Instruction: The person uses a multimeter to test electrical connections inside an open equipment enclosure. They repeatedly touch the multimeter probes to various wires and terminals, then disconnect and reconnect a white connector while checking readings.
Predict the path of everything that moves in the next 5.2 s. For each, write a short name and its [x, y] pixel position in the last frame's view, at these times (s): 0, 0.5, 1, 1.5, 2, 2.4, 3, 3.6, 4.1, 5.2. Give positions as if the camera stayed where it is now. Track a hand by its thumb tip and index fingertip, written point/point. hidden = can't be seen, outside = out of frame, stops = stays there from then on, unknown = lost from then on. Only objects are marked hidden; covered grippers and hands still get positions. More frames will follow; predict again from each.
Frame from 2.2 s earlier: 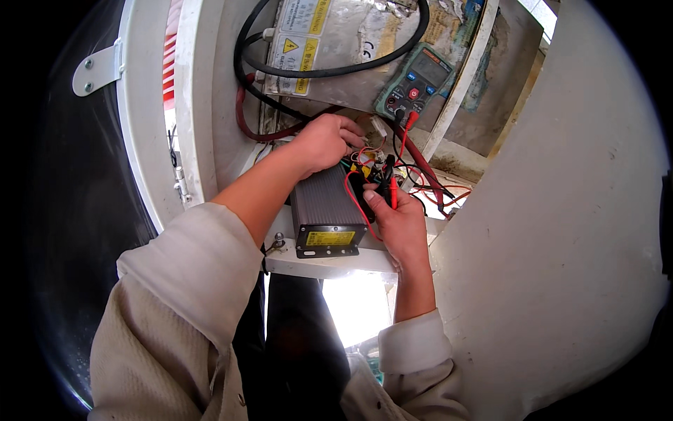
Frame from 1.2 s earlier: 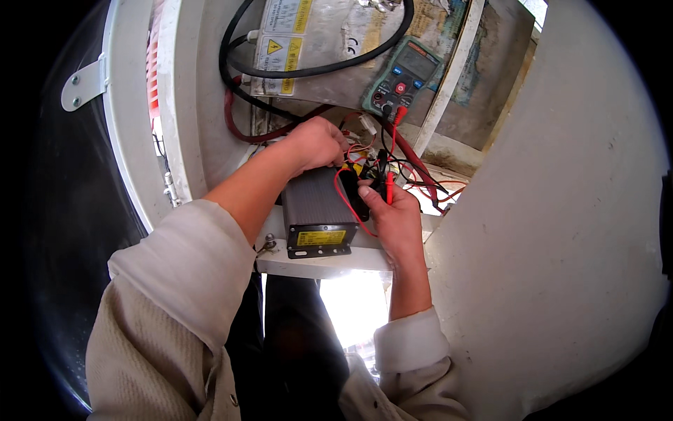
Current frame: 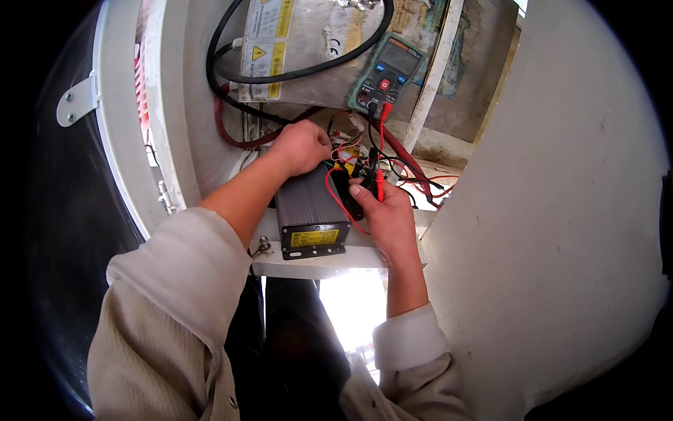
white wire connector: [356, 123] [340, 133] [323, 144] [321, 142] [326, 143] [339, 132] [339, 136] [341, 138] [338, 137] [335, 135]
red multimeter probe: [380, 186] [370, 186] [367, 178] [343, 175] [343, 169] [345, 161] [349, 169] [346, 170] stops
black multimeter probe: [371, 177] [361, 178] [360, 172] [335, 172] [334, 165] [333, 175] [332, 189] [333, 190] [333, 176] hidden
left hand: [326, 155]/[323, 150] [350, 129]/[358, 126] [322, 129]/[324, 140] [320, 129]/[320, 140] [323, 130]/[326, 140] [333, 145]/[330, 131] [332, 153]/[332, 123] [334, 156]/[338, 128] [333, 153]/[333, 129] [330, 151]/[329, 129]
right hand: [355, 188]/[353, 184] [349, 189]/[349, 185] [356, 182]/[359, 179] [337, 176]/[342, 186] [338, 173]/[340, 184] [338, 165]/[341, 174] [355, 176]/[353, 180] [352, 177]/[350, 190] [346, 174]/[348, 185] [336, 167]/[343, 175]

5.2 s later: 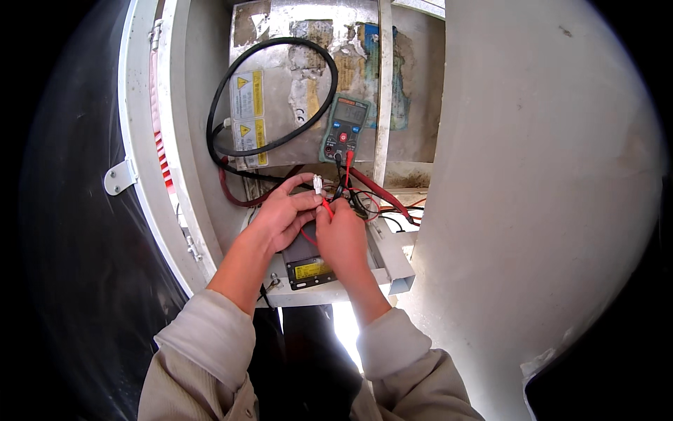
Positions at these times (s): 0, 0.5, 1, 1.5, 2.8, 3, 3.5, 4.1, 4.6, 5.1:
red multimeter probe: [328, 208] [330, 222] [332, 227] [333, 226] stops
right hand: [322, 209]/[331, 214] [350, 237]/[356, 233] [324, 247]/[349, 229] [322, 244]/[349, 226] [319, 243]/[347, 223] stops

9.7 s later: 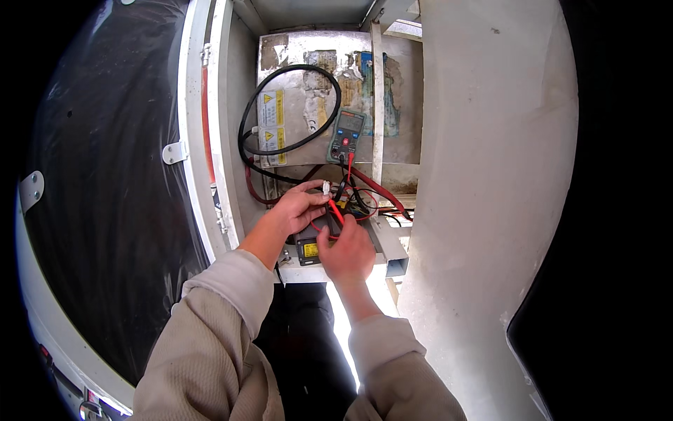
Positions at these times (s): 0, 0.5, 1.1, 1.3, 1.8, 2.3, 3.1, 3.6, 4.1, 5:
right hand: [327, 230]/[349, 217] [328, 229]/[349, 215] [327, 230]/[349, 217] [327, 231]/[348, 218] [333, 228]/[346, 228] stops

